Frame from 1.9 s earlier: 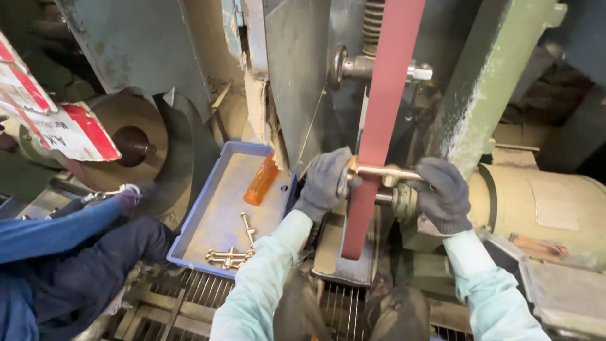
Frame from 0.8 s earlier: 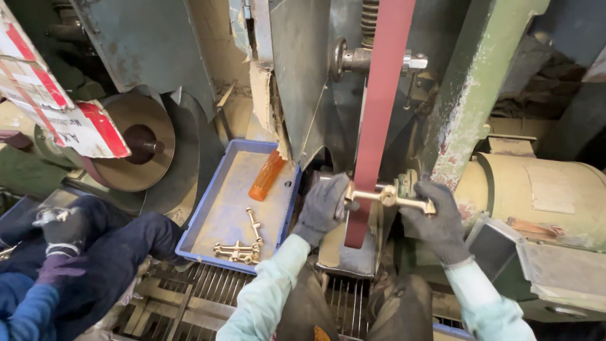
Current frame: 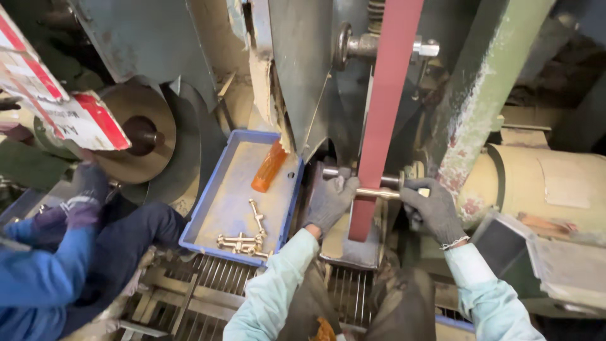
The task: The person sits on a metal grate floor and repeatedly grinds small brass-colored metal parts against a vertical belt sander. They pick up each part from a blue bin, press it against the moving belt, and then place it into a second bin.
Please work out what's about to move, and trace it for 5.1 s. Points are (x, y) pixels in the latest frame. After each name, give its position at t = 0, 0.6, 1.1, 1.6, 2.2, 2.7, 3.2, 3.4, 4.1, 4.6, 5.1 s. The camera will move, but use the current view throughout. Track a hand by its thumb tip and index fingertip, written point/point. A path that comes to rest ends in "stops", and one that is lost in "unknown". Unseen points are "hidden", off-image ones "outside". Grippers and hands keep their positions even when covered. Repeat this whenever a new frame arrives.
brass T-shaped metal part: (386, 194) (385, 272) (392, 173) (383, 201) (393, 181) (387, 172) (327, 227) (262, 230) (243, 240) stops
brass T-shaped metal part: hidden hidden hidden hidden hidden hidden hidden outside outside outside (440, 340)
left hand: (357, 180)/(346, 194) (358, 262)/(360, 240) (360, 177)/(353, 151) (356, 185)/(346, 189) (358, 189)/(351, 164) (360, 164)/(351, 160) (328, 210)/(323, 208) (277, 229)/(264, 218) (292, 267)/(285, 267) (285, 274)/(286, 274) (309, 275)/(315, 272)
right hand: (405, 192)/(408, 187) (407, 272)/(378, 263) (413, 179)/(426, 163) (401, 200)/(405, 195) (409, 191)/(420, 174) (404, 172)/(414, 161) (418, 259)/(427, 243) (479, 340)/(477, 338) outside outside outside

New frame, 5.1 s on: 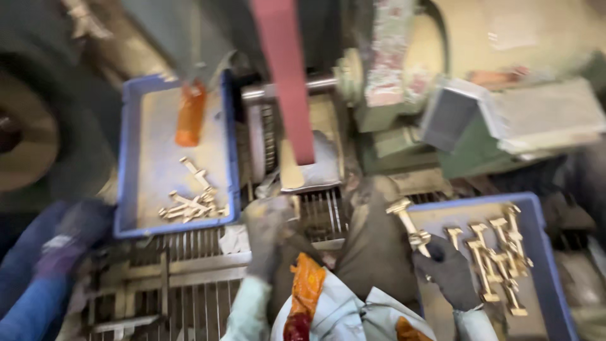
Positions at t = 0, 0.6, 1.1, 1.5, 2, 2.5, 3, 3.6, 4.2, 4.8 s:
brass T-shaped metal part: (415, 232) (350, 200) (337, 176) (338, 181) (344, 177) (339, 178) (314, 187) (307, 186) (305, 180) (313, 188)
left hand: (272, 213)/(278, 207) (307, 202)/(309, 196) (299, 172)/(308, 176) (302, 173)/(309, 181) (304, 178)/(301, 165) (304, 170)/(311, 174) (287, 189)/(278, 176) (282, 176)/(285, 174) (278, 175)/(276, 170) (279, 180)/(283, 179)
right hand: (417, 258)/(416, 245) (363, 201)/(368, 185) (351, 177)/(357, 169) (352, 173)/(356, 174) (358, 179)/(370, 162) (348, 171)/(353, 169) (335, 189)/(344, 161) (325, 181)/(328, 174) (324, 180)/(331, 157) (334, 188)/(341, 165)

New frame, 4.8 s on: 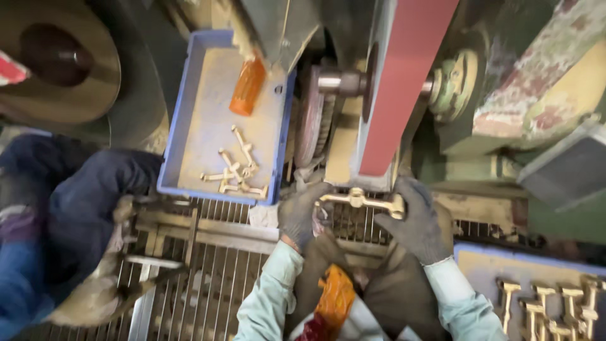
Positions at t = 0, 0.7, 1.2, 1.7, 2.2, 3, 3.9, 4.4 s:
brass T-shaped metal part: (357, 199) (393, 207) (386, 190) (385, 191) (388, 185) (362, 204) (350, 189) (354, 188)
left hand: (321, 186)/(325, 185) (349, 200)/(354, 188) (347, 175)/(356, 181) (354, 179)/(360, 185) (348, 172)/(355, 174) (335, 205)/(326, 184) (325, 173)/(327, 178) (326, 177)/(325, 170)
right hand: (383, 209)/(397, 185) (409, 215)/(429, 192) (405, 190)/(409, 187) (413, 186)/(415, 186) (401, 190)/(417, 179) (387, 216)/(406, 181) (369, 195)/(373, 196) (377, 197)/(389, 176)

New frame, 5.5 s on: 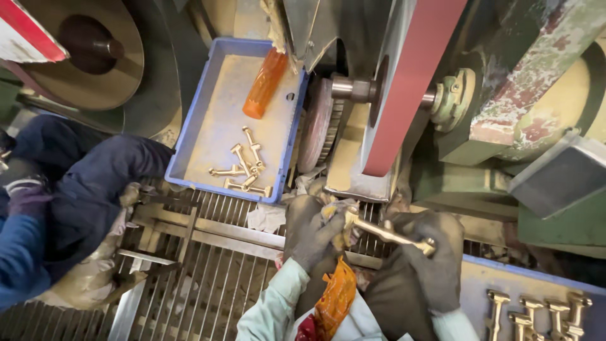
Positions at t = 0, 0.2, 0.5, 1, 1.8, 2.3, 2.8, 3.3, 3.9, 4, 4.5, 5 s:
brass T-shaped metal part: (388, 233) (391, 203) (386, 192) (384, 200) (386, 195) (363, 197) (353, 185) (353, 185) (352, 182) (352, 183) (386, 224) (391, 195)
left hand: (340, 218)/(348, 212) (351, 195)/(353, 190) (352, 180)/(356, 180) (353, 184)/(358, 188) (353, 178)/(357, 187) (337, 195)/(330, 180) (328, 177)/(326, 178) (328, 173)/(330, 176) (330, 168)/(330, 167) (330, 166)/(332, 167) (335, 217)/(325, 199) (355, 183)/(356, 176)
right hand: (408, 251)/(417, 233) (408, 214)/(424, 196) (403, 198)/(415, 188) (402, 193)/(405, 202) (401, 189)/(404, 196) (388, 212)/(403, 179) (374, 194)/(378, 180) (373, 197)/(378, 190) (372, 188)/(378, 185) (372, 187)/(380, 186) (407, 228)/(406, 220) (407, 202)/(424, 184)

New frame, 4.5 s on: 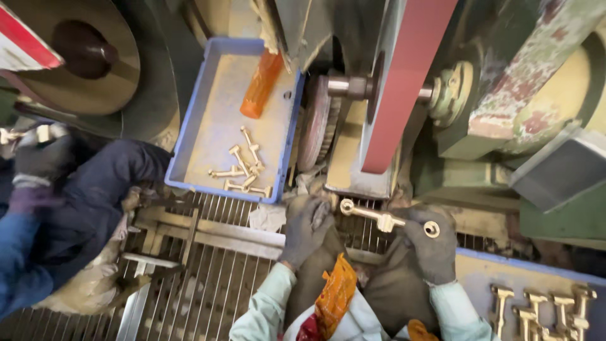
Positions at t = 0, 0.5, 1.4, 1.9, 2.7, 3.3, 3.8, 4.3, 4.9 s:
brass T-shaped metal part: (386, 221) (391, 192) (391, 185) (387, 193) (359, 184) (348, 187) (355, 179) (359, 186) (395, 221)
left hand: (334, 214)/(324, 196) (355, 180)/(356, 173) (351, 176)/(360, 180) (353, 176)/(357, 185) (334, 183)/(324, 164) (329, 172)/(332, 175) (329, 170)/(326, 161) (331, 173)/(333, 170) (339, 216)/(334, 197)
right hand: (408, 224)/(406, 217) (408, 198)/(425, 181) (409, 186)/(415, 182) (400, 191)/(406, 190) (381, 195)/(397, 167) (368, 192)/(372, 193) (375, 192)/(390, 168) (383, 194)/(400, 178) (424, 222)/(417, 216)

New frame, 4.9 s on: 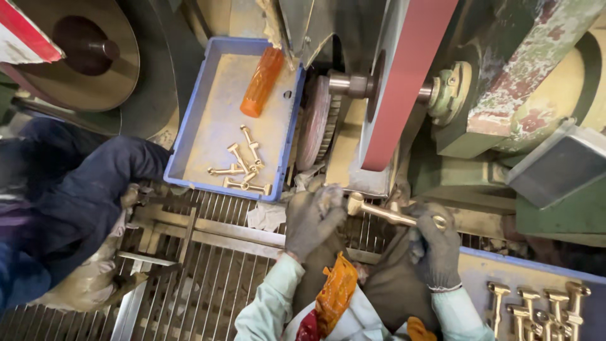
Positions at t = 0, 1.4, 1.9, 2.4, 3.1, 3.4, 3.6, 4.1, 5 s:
brass T-shaped metal part: (393, 216) (397, 239) (397, 239) (399, 240) (386, 187) (385, 184) (386, 186) (386, 210) (354, 179)
left hand: (338, 211)/(333, 192) (343, 230)/(353, 217) (339, 224)/(359, 218) (352, 240)/(355, 218) (347, 176)/(356, 177) (352, 168)/(358, 178) (353, 169)/(359, 179) (351, 214)/(342, 191) (330, 164)/(333, 163)
right hand: (422, 217)/(415, 211) (424, 258)/(443, 222) (431, 271)/(446, 218) (427, 257)/(448, 217) (410, 185)/(413, 178) (409, 180)/(408, 185) (411, 182)/(409, 189) (412, 224)/(422, 195) (374, 180)/(374, 181)

